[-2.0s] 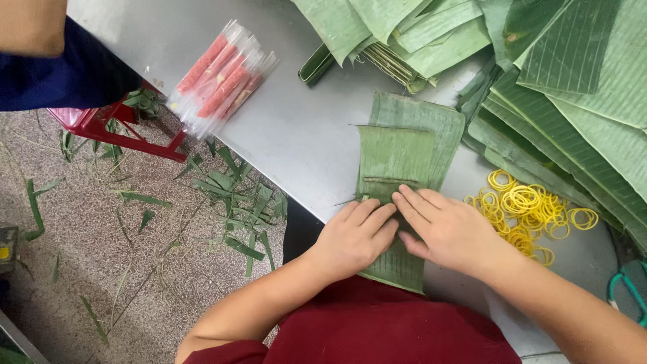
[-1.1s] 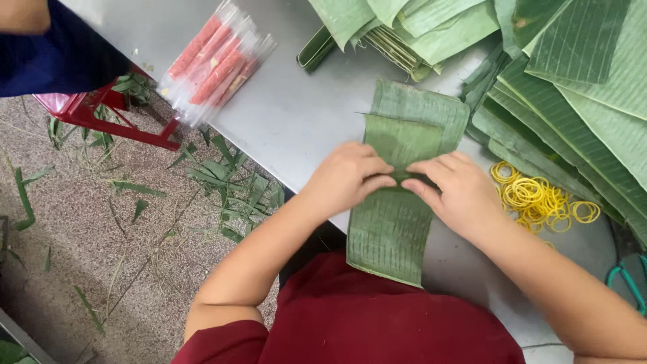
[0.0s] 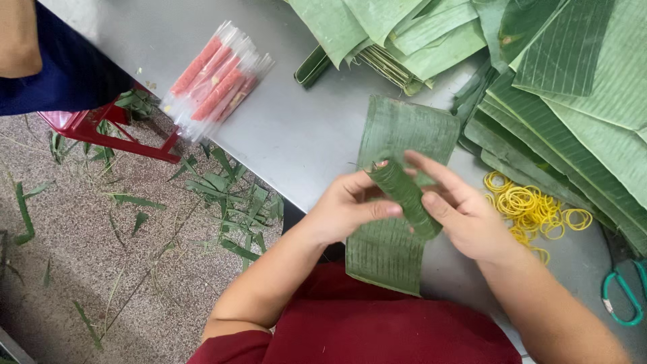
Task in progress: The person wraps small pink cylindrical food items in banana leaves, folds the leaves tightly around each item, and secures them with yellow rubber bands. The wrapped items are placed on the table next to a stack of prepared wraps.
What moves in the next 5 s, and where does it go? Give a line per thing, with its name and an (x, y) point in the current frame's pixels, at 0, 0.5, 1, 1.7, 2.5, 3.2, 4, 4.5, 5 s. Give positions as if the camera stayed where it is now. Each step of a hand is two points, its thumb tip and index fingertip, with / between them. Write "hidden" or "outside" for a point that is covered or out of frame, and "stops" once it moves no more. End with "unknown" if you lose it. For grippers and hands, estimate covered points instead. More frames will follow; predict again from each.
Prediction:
banana leaf roll: (404, 197) (396, 223) (401, 222) (406, 256) (408, 252) (402, 251) (383, 211) (412, 234) (408, 237)
left hand: (397, 210)/(409, 177) (388, 226)/(405, 215) (402, 272)/(396, 184) (393, 269)/(418, 219) (400, 260)/(415, 235) (397, 247)/(409, 229) (388, 239)/(388, 192) (396, 259)/(411, 204) (416, 259)/(406, 207)
right hand: (426, 200)/(411, 161) (397, 260)/(398, 210) (414, 261)/(408, 209) (394, 267)/(392, 254) (418, 251)/(387, 242) (393, 265)/(389, 233) (407, 247)/(402, 203) (432, 214)/(420, 208) (423, 199)/(388, 202)

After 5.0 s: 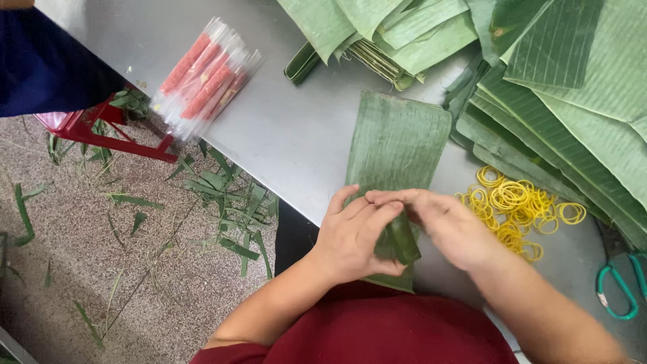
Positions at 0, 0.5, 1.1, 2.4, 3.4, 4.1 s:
banana leaf roll: (400, 234) (383, 219) (393, 229) (389, 205) (400, 209) (325, 106)
yellow rubber band: hidden hidden (506, 181) (386, 202) (393, 208) (325, 106)
left hand: (409, 255)/(397, 203) (388, 255)/(372, 180) (393, 274)/(389, 186) (382, 248)/(400, 171) (412, 256)/(400, 164) (337, 134)/(319, 68)
right hand: (415, 195)/(381, 199) (462, 202)/(463, 197) (509, 179)/(510, 166) (398, 247)/(401, 246) (419, 229)/(395, 186) (387, 101)/(389, 64)

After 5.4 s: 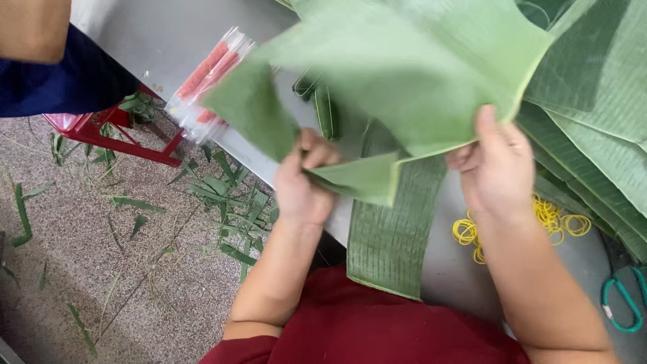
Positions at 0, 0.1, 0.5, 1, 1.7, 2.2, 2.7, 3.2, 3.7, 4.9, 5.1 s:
large banana leaf: (414, 71) (475, 64) (573, 37) (389, 99) (408, 82) (384, 123) (422, 110) (425, 104) (377, 128) (566, 124) (399, 130)
bunch of torn banana leaf strips: hidden (247, 139) (250, 147) (259, 131) (273, 107) (246, 94) (250, 104) (309, 108) (300, 99) (318, 78) (308, 143)
left hand: (299, 135)/(307, 143) (262, 137)/(268, 143) (240, 134)/(242, 113) (323, 134)/(328, 115) (282, 135)/(312, 117) (304, 143)/(297, 122) (283, 137)/(283, 122) (309, 129)/(328, 121) (341, 150)/(322, 121) (310, 136)/(308, 111) (357, 170)/(351, 146)
right hand: (489, 103)/(468, 106) (538, 104)/(508, 113) (629, 114)/outside (412, 167)/(408, 172) (431, 156)/(429, 141) (426, 176)/(420, 187) (460, 203)/(447, 177) (414, 208)/(406, 182) (431, 169)/(423, 146) (473, 189)/(453, 223) (400, 219)/(401, 244)

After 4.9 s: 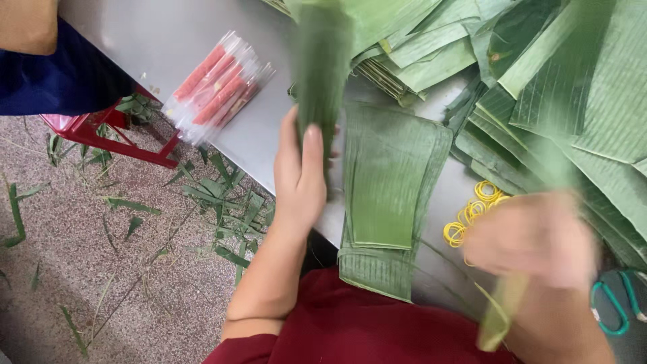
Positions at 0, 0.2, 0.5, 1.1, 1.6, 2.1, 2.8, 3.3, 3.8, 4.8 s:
large banana leaf: (561, 131) (400, 134) (428, 163) (374, 178) hidden hidden hidden hidden hidden hidden
bunch of torn banana leaf strips: (321, 81) (311, 144) (315, 145) (345, 157) (332, 173) (406, 183) (387, 177) stops
dark banana leaf wrapper: hidden hidden hidden hidden hidden hidden (405, 237) (391, 188) stops
pink food stick in clear plastic: hidden hidden hidden hidden hidden hidden hidden hidden (261, 121) (381, 207)
left hand: (313, 137)/(311, 113) (359, 172)/(352, 148) (306, 146)/(341, 124) (390, 196)/(401, 161) (320, 166)/(343, 159) (373, 203)/(385, 194) (399, 248)/(397, 242) (241, 101)/(227, 84) (266, 126)/(255, 99) (356, 201)/(342, 213)
right hand: (471, 193)/(451, 226) (399, 221)/(400, 246) (427, 229)/(451, 255) (404, 238)/(425, 251) (487, 151)/(472, 152) (409, 171)/(420, 134) (405, 214)/(424, 214) (388, 224)/(368, 204) (379, 229)/(374, 209) (404, 214)/(419, 223)

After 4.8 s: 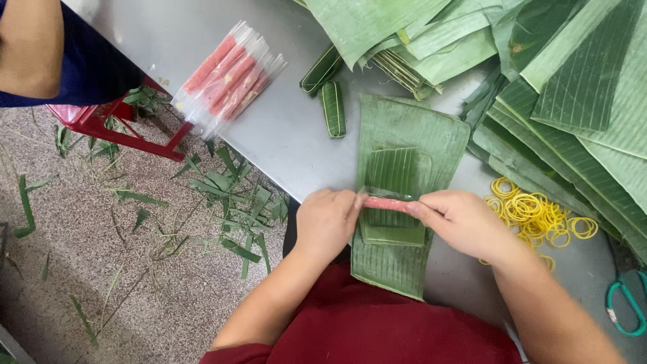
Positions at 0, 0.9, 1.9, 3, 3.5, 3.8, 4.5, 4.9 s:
dark banana leaf wrapper: (391, 185) (395, 185) (396, 205) (393, 183) (397, 159) (404, 151) (404, 163) (408, 191)
left hand: (362, 198)/(348, 210) (391, 200)/(389, 187) (383, 248)/(386, 234) (394, 184)/(390, 172) (391, 161)/(391, 149) (393, 165)/(399, 142) (410, 180)/(401, 133) (405, 195)/(414, 172)
right hand: (411, 211)/(427, 221) (406, 207)/(407, 190) (410, 221)/(402, 199) (402, 197)/(406, 179) (402, 173)/(405, 155) (411, 166)/(413, 143) (424, 185)/(431, 137) (423, 204)/(434, 152)

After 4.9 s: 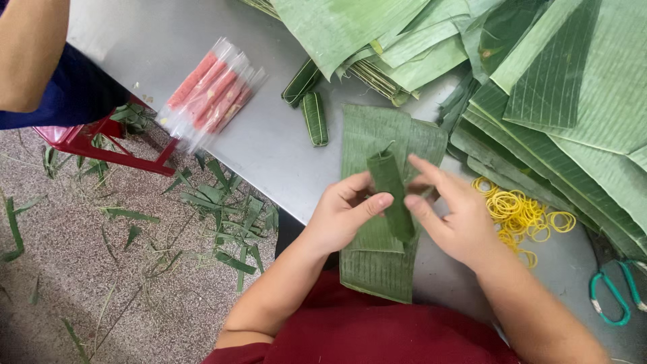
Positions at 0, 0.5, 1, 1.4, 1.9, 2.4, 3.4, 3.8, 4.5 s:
dark banana leaf wrapper: (391, 196) (402, 214) (393, 218) (404, 235) (389, 206) (412, 232) (407, 230) (399, 223) (370, 207)
yellow rubber band: hidden hidden hidden hidden hidden hidden hidden (489, 199) (395, 211)
left hand: (389, 200)/(397, 177) (397, 228)/(399, 170) (399, 237)/(399, 194) (385, 233)/(414, 213) (397, 241)/(389, 178) (402, 262)/(411, 194) (405, 270)/(402, 191) (395, 266)/(393, 185) (361, 250)/(386, 177)
right hand: (406, 207)/(414, 157) (403, 257)/(404, 197) (400, 237)/(393, 199) (397, 234)/(394, 222) (413, 212)/(407, 190) (418, 208)/(407, 199) (485, 211)/(481, 202) (491, 207)/(494, 196) (414, 198)/(407, 194)

